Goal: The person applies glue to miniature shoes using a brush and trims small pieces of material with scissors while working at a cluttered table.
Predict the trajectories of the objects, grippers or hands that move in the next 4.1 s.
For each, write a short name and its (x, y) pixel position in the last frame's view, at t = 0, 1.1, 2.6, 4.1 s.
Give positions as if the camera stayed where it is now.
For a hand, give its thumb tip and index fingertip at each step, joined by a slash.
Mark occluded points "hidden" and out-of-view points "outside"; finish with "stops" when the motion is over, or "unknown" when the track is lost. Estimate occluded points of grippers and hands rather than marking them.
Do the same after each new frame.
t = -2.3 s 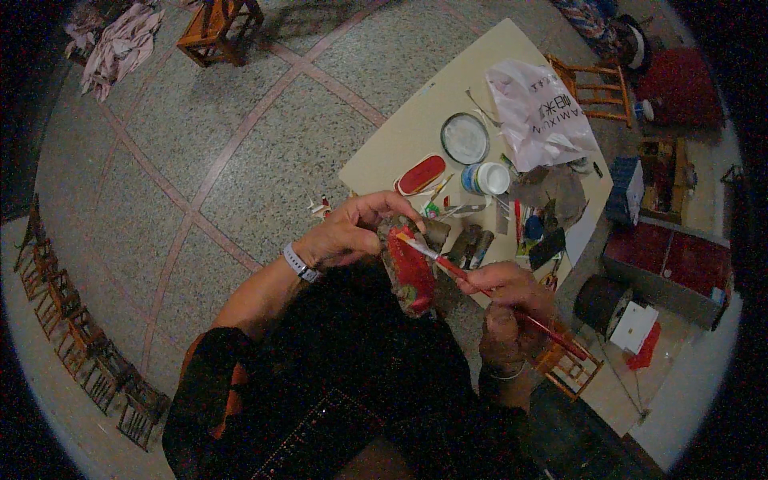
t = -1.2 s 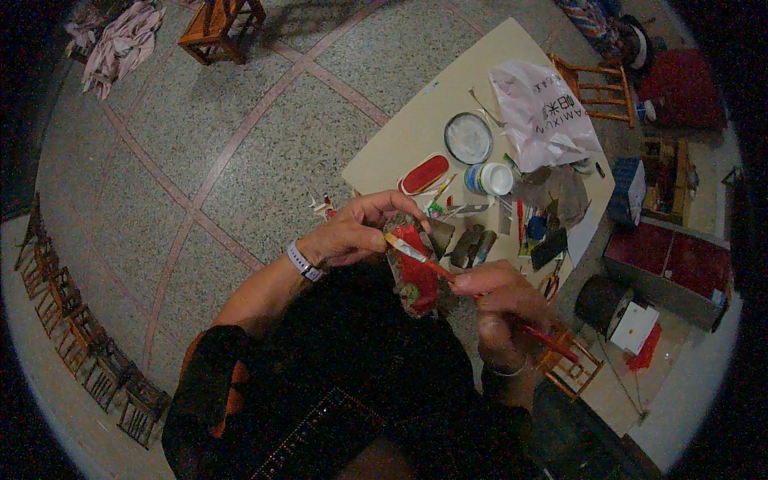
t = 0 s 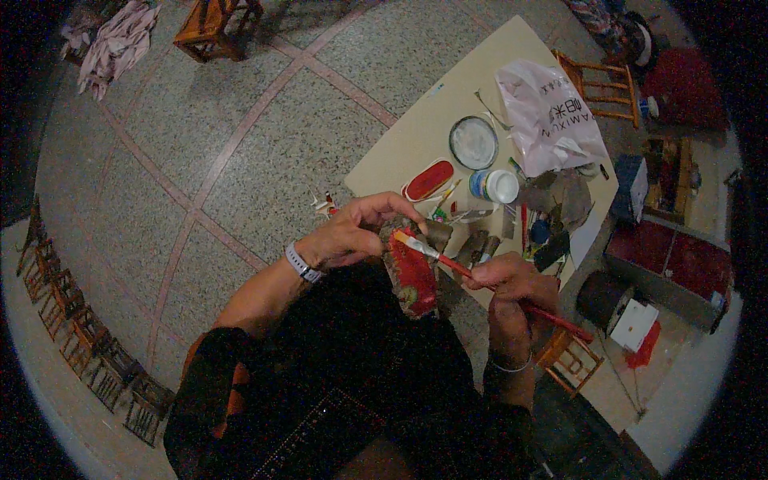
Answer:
red-handled glue brush: (492, 287) (496, 276) (487, 264) (515, 274)
pair of miniature shoes with red soles: (414, 266) (388, 236) (393, 245) (393, 245)
left hand: (379, 253)/(417, 217) (342, 208)/(380, 179) (356, 214)/(392, 190) (352, 213)/(391, 190)
right hand: (496, 306)/(493, 295) (514, 288)/(514, 273) (513, 261)/(505, 248) (532, 272)/(525, 265)

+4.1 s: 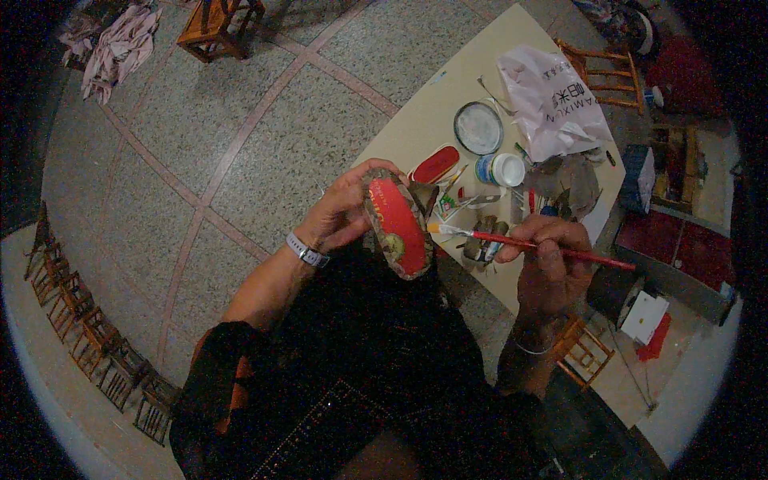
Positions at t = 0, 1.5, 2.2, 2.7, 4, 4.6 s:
red-handled glue brush: (529, 246) (491, 223) (557, 238) (547, 268) (494, 275) (512, 275)
pair of miniature shoes with red soles: (398, 223) (430, 212) (431, 220) (434, 218) (428, 206) (427, 208)
left hand: (355, 189)/(395, 169) (422, 254)/(436, 151) (425, 257)/(434, 178) (431, 256)/(436, 178) (426, 243)/(431, 167) (425, 247)/(431, 168)
right hand: (548, 242)/(540, 237) (449, 253)/(467, 197) (513, 238)/(532, 199) (559, 267)/(549, 252) (485, 272)/(472, 273) (507, 267)/(497, 264)

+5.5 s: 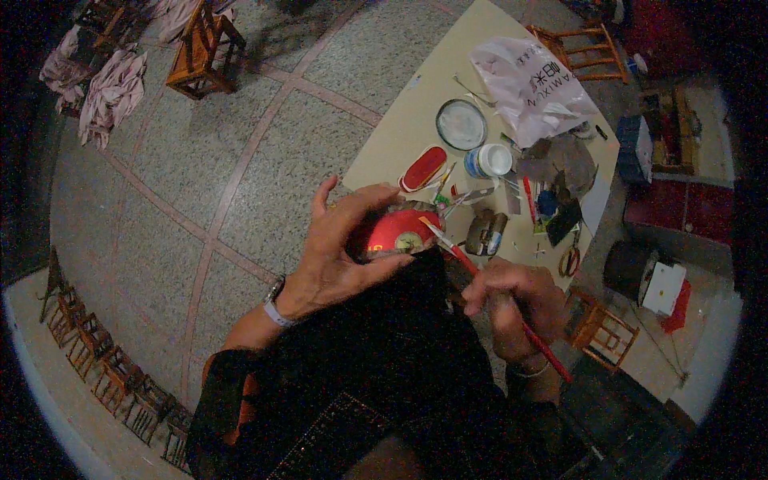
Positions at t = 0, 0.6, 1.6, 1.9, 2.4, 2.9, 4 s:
red-handled glue brush: (494, 294) (498, 292) (469, 238) (435, 245) (438, 252) (424, 243) (501, 291)
pair of miniature shoes with red soles: (400, 229) (402, 232) (382, 197) (376, 207) (333, 227) (321, 219) (426, 205)
left hand: (401, 262)/(393, 195) (403, 266)/(396, 198) (330, 173)/(371, 164) (342, 194)/(370, 181) (310, 205)/(368, 184) (316, 204)/(363, 183) (417, 200)/(417, 187)
right hand: (492, 288)/(484, 282) (497, 295)/(489, 284) (437, 232)/(444, 194) (407, 250)/(409, 213) (412, 266)/(409, 232) (403, 252)/(397, 223) (503, 260)/(506, 250)

